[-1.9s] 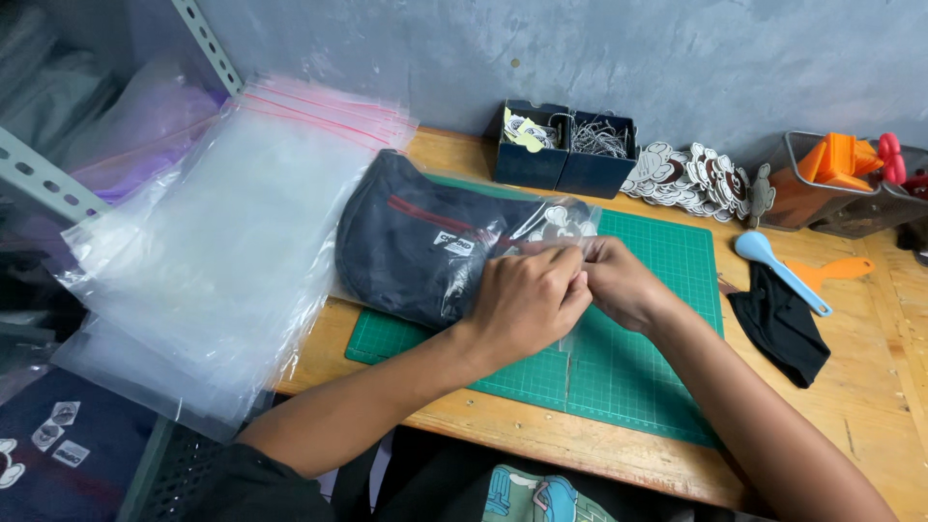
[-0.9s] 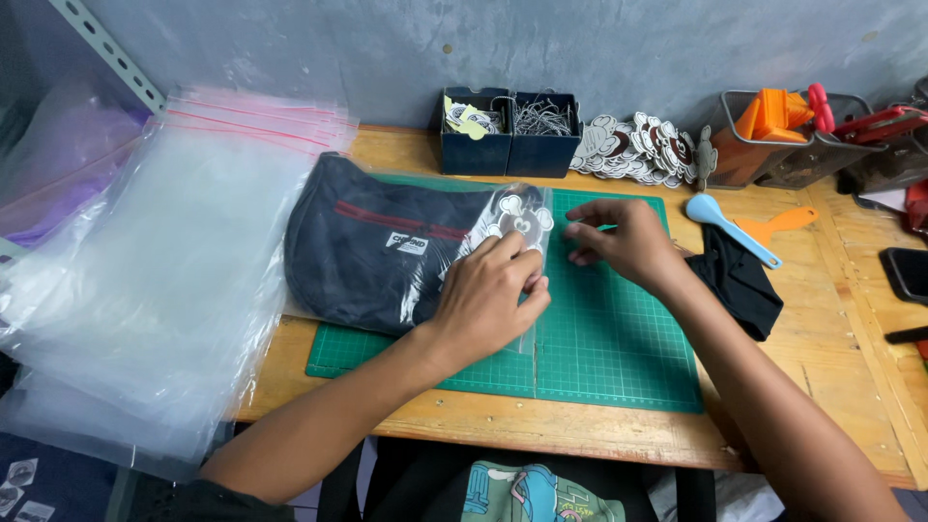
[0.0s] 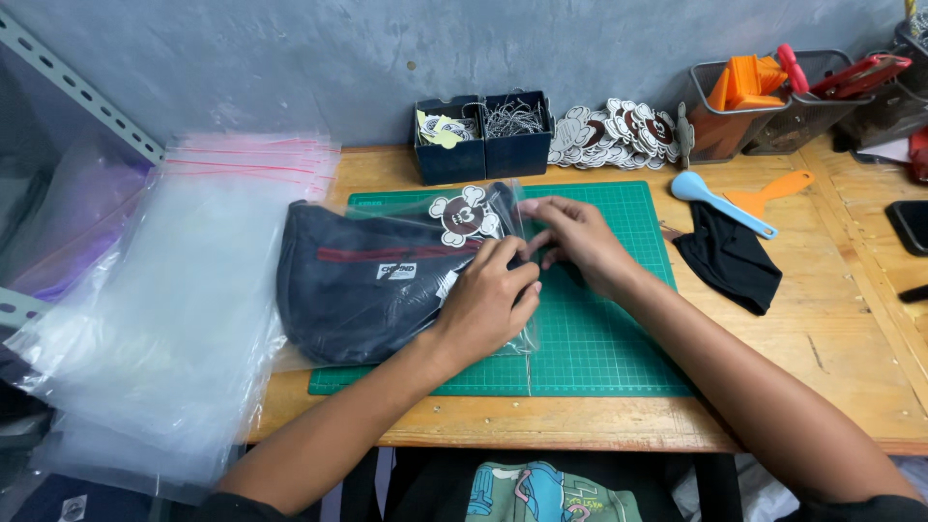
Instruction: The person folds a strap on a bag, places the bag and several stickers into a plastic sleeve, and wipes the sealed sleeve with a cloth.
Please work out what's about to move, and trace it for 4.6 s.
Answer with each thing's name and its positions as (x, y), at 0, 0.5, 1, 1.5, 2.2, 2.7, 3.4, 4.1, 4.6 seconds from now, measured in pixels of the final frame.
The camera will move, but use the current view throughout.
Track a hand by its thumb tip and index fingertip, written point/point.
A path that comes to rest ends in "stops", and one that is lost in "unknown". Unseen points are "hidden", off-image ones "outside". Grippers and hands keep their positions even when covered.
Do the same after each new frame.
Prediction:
clear plastic sleeve with navy bag and stickers: (406, 278) (422, 276) (436, 275) (438, 274) (438, 278) (440, 277) (440, 279) (444, 272) (448, 270)
left hand: (535, 283)/(524, 290) (504, 188)/(499, 174) (544, 180)/(538, 192) (540, 178)/(544, 183) (542, 181)/(547, 182) (550, 187)/(554, 187) (551, 190)/(555, 189) (554, 177)/(557, 175) (561, 183)/(562, 183)
right hand: (529, 204)/(519, 206) (536, 214)/(541, 213) (548, 215)/(554, 211) (556, 238)/(557, 216) (552, 239)/(563, 217) (564, 199)/(567, 193) (559, 200)/(556, 208) (557, 201)/(558, 213) (564, 216)/(568, 227)

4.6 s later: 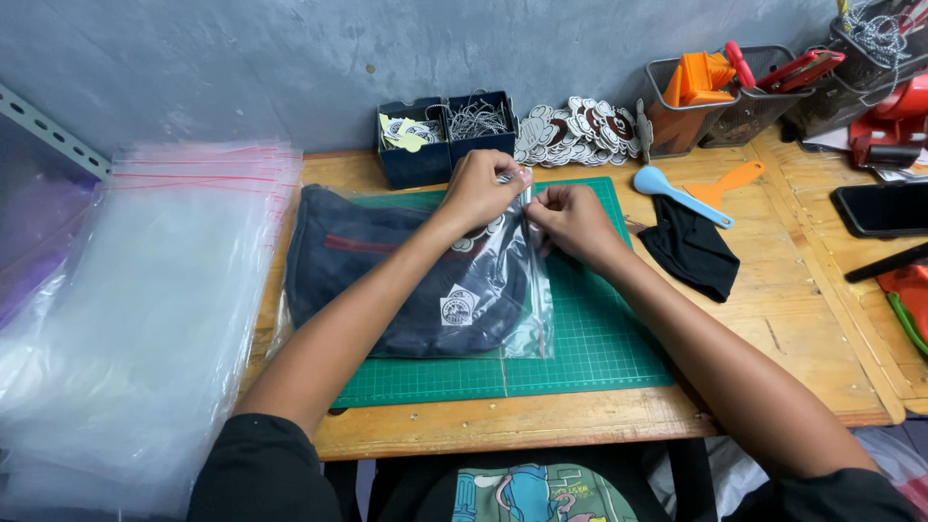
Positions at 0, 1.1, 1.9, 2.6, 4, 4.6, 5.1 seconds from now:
clear plastic sleeve with navy bag and stickers: (416, 271) (434, 264) (446, 277) (445, 281) (448, 287) (447, 276) (447, 276)
left hand: (523, 179)/(525, 179) (540, 161)/(542, 167) (454, 286)/(434, 219) (456, 306)/(435, 225) (501, 304)/(481, 243) (561, 335)/(570, 295) (561, 340)/(572, 295)
right hand: (528, 211)/(533, 222) (562, 278)/(572, 292) (466, 253)/(466, 210) (459, 294)/(465, 229) (550, 246)/(549, 235) (576, 328)/(574, 276) (573, 373)/(575, 281)

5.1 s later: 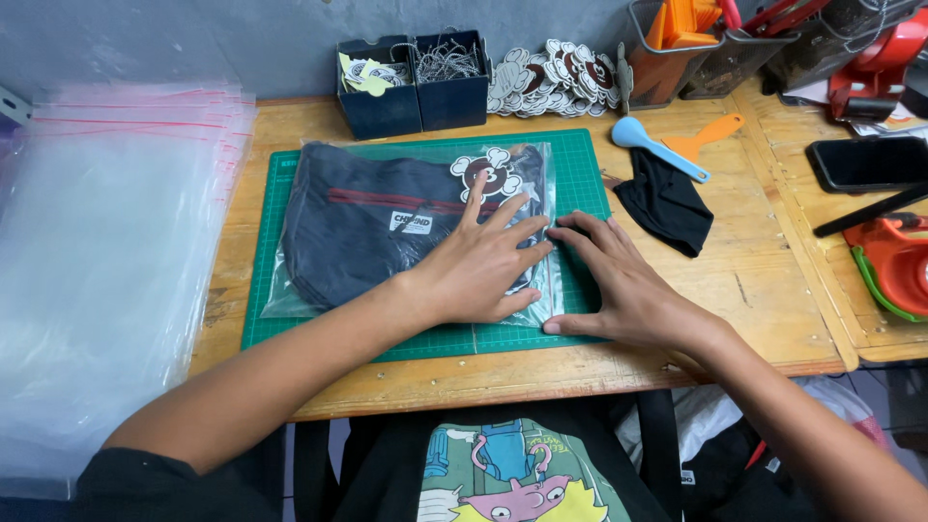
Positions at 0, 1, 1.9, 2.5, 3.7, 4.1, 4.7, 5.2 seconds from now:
clear plastic sleeve with navy bag and stickers: (416, 229) (406, 239) (406, 239) (405, 232) (406, 234) (412, 237) (391, 242) (396, 243)
black cloth: (666, 203) (509, 191) (404, 254) (498, 255) (512, 283) (514, 182) (489, 283) (311, 283)
left hand: (534, 294)/(546, 249) (445, 177)/(485, 180) (486, 311)/(435, 230) (581, 332)/(550, 244) (474, 279)/(466, 214) (474, 281)/(462, 218) (516, 335)/(521, 246) (391, 323)/(305, 265)
right hand: (545, 327)/(549, 234) (540, 120)/(515, 146) (482, 200)/(475, 159) (513, 162)/(485, 140) (493, 359)/(490, 278) (473, 195)/(492, 152) (515, 265)/(519, 198) (479, 332)/(472, 257)

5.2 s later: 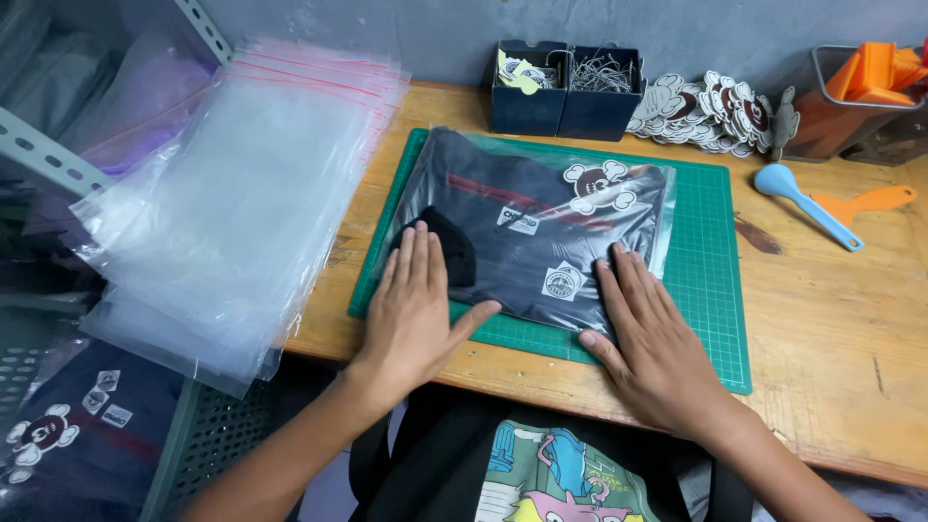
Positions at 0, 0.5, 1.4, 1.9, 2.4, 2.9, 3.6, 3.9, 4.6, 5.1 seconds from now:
clear plastic sleeve with navy bag and stickers: (529, 232) (559, 238) (552, 220) (544, 210) (553, 240) (543, 232) (549, 235) stops
black cloth: (439, 249) (399, 245) (465, 207) (473, 221) (493, 259) (472, 201) (497, 190) (454, 161) (493, 176) (576, 163)
left hand: (497, 307)/(431, 233) (406, 270)/(407, 236) (487, 353)/(444, 268) (471, 318)/(428, 237) (503, 351)/(458, 260) (519, 340)/(486, 261) (527, 347)/(485, 261) (535, 350)/(483, 258) (534, 352)/(485, 260) (535, 323)/(490, 254)
right hand: (584, 338)/(597, 263) (652, 333)/(638, 274) (431, 257)/(442, 187) (453, 256)/(455, 202) (490, 294)/(486, 226) (467, 256)/(461, 205) (459, 231)/(477, 179) (431, 188)/(432, 153) (451, 212)/(467, 174) (592, 167)/(600, 176)

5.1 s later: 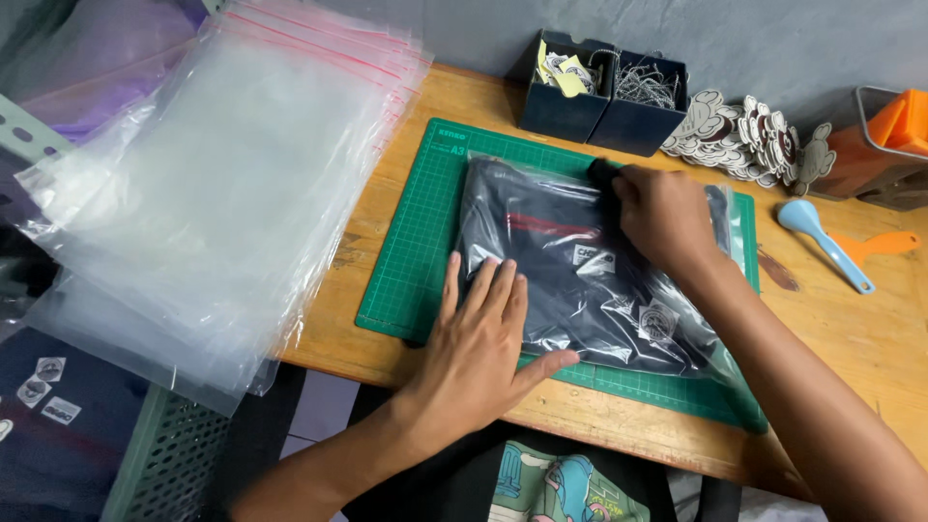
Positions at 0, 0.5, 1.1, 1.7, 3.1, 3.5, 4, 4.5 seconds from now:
black cloth: (606, 180) (502, 187) (470, 184) (489, 182) (546, 262) (536, 244) (507, 177) (564, 191)
left hand: (576, 361)/(522, 276) (580, 367)/(542, 275) (581, 358)/(538, 278) (580, 360)/(540, 281) (587, 364)/(538, 292) (587, 361)/(538, 283) (594, 369)/(546, 270) (599, 382)/(557, 271)
right hand: (624, 186)/(629, 196) (473, 232)/(486, 168) (445, 237)/(450, 178) (458, 238)/(475, 177) (536, 278)/(550, 220) (550, 258)/(539, 231) (483, 227)/(498, 167) (531, 239)/(545, 185)

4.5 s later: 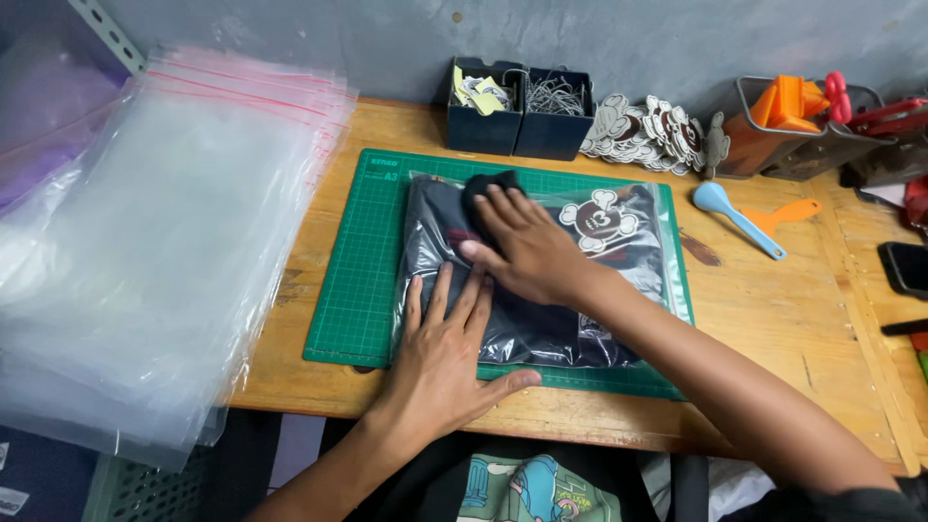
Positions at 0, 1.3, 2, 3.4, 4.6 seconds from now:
black cloth: (492, 200) (450, 278) (387, 276) (388, 304) (440, 193)
left hand: (540, 376)/(491, 276) (523, 343)/(499, 276) (470, 338)/(415, 259) (403, 308)/(403, 288) (499, 236)/(448, 192)
right hand: (465, 249)/(476, 197) (519, 317)/(503, 260) (522, 311)/(512, 245) (512, 300)/(515, 230) (511, 302)/(516, 233)

